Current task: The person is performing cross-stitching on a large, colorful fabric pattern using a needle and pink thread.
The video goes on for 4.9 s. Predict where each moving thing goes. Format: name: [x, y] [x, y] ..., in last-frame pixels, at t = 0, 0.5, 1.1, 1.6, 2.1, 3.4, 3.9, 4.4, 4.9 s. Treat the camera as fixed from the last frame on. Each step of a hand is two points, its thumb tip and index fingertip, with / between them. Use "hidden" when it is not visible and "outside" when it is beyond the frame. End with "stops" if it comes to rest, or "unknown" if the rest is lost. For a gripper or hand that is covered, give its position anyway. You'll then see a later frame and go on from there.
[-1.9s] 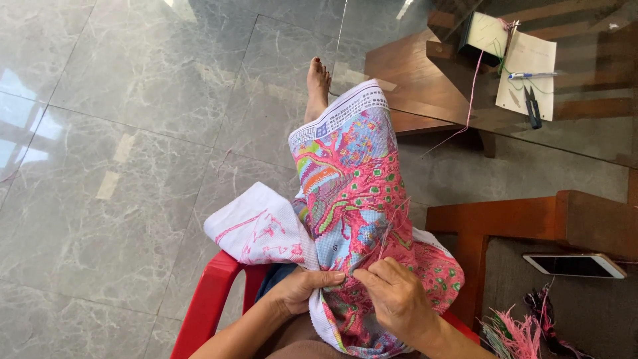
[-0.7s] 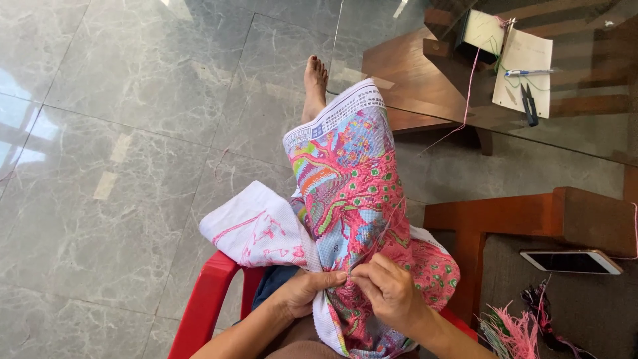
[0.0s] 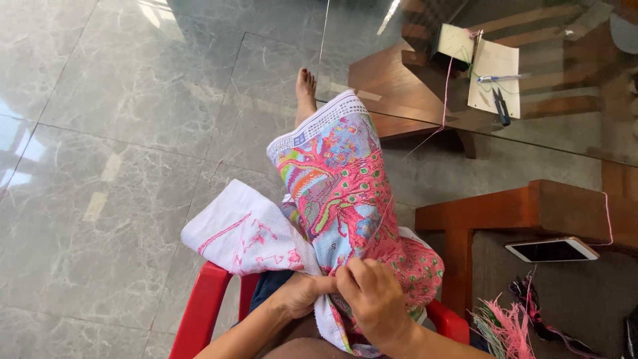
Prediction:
needle with pink thread: [346, 265] [370, 278] [394, 290] [351, 274] [350, 275] [349, 265] [356, 243] [517, 95] [348, 267]
left hand: [347, 287]/[354, 273] [339, 271]/[351, 264] [340, 279]/[350, 265] [341, 281]/[350, 266] [344, 282]/[353, 265] [348, 283]/[354, 268] [342, 278]/[352, 265] stops

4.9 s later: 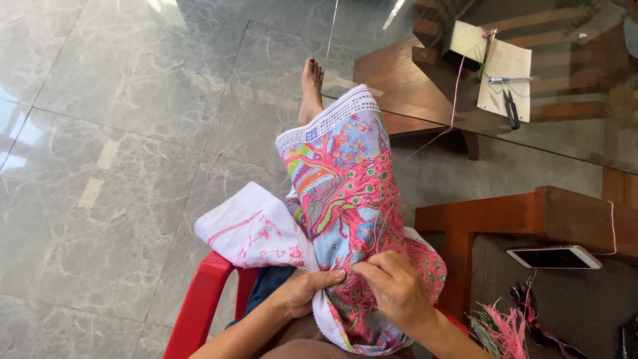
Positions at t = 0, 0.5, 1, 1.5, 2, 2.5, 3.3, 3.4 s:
left hand: [344, 275]/[353, 262] [343, 277]/[352, 263] [342, 276]/[352, 261] [342, 276]/[353, 260] [343, 276]/[353, 263] [343, 273]/[351, 261] [335, 259]/[352, 260] [335, 260]/[350, 258]

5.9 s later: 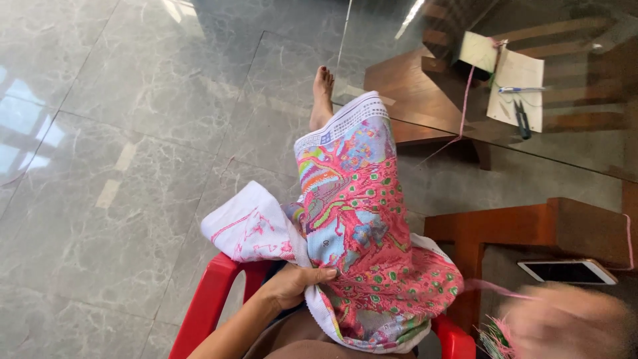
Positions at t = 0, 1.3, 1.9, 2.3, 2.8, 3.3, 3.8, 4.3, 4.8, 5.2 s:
needle with pink thread: [516, 296] [347, 272] [345, 271] [345, 271] [362, 266] [363, 266] [348, 268] [346, 267] [343, 271] [341, 273]
right hand: [526, 315]/[508, 321] [360, 276]/[352, 267] [360, 273]/[349, 266] [361, 267]/[352, 268] [345, 292]/[364, 279] [364, 274]/[369, 263] [361, 259]/[351, 263] [357, 261]/[350, 267] [357, 279]/[344, 273] [339, 300]/[333, 297]

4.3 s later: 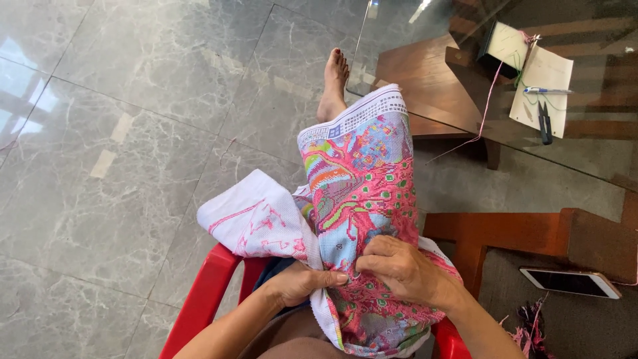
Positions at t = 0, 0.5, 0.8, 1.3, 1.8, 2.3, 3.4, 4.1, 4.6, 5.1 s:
needle with pink thread: [355, 269] [352, 274] [350, 277] [354, 278] [357, 279] [360, 280] [359, 283] [357, 281] [356, 280] [362, 282]
left hand: [345, 277]/[352, 264] [342, 272]/[353, 262] [344, 270]/[353, 265] [341, 274]/[352, 258] [347, 283]/[355, 264] [347, 287]/[349, 269] [348, 283]/[354, 264] [348, 283]/[358, 261] [348, 280]/[355, 268] [356, 299]/[364, 274]
right hand: [367, 264]/[359, 270] [367, 283]/[354, 276] [347, 304]/[340, 301] unknown

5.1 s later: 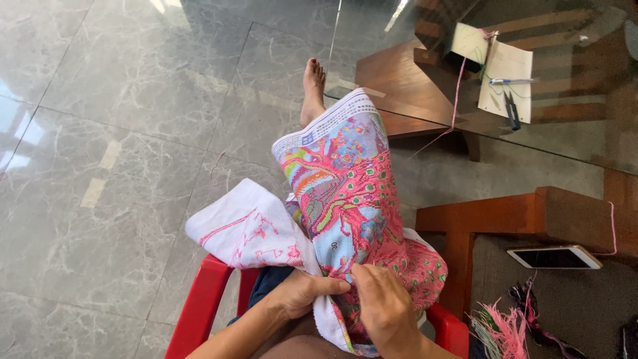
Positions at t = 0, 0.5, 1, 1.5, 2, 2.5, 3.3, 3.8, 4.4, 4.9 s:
needle with pink thread: [352, 267] [348, 284] [627, 198] [357, 261] [360, 281] [358, 281] [356, 281] [354, 279] [352, 280] [367, 283]
left hand: [348, 286]/[354, 263] [346, 278]/[351, 267] [340, 272]/[349, 259] [340, 275]/[347, 262] [348, 282]/[358, 269] [349, 282]/[357, 268] [348, 282]/[345, 273] [346, 282]/[348, 274] [343, 279]/[350, 274] [358, 280]/[363, 275]
right hand: [355, 277]/[355, 267] [373, 288]/[360, 286] outside/[617, 235] [365, 272]/[358, 266] [369, 288]/[365, 278] [370, 286]/[362, 279] [361, 284]/[360, 279] [360, 283]/[360, 276] [356, 284]/[357, 280] [371, 287]/[371, 282]

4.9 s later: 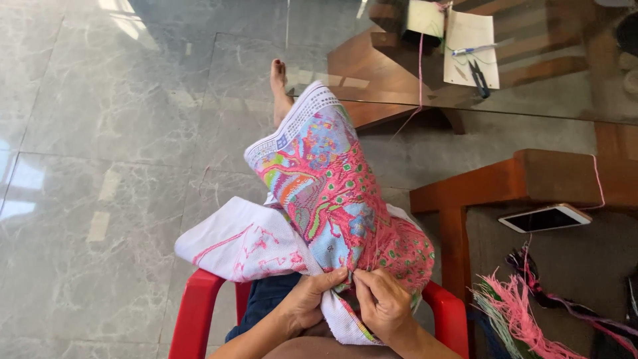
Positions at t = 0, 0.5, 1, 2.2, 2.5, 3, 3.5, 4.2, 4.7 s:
left hand: [346, 271]/[352, 266] [346, 272]/[356, 268] [347, 272]/[356, 272] [348, 270]/[351, 268] [346, 287]/[353, 269] [345, 285]/[350, 262] [345, 286]/[349, 265] [344, 276]/[346, 264] [344, 276]/[348, 263]

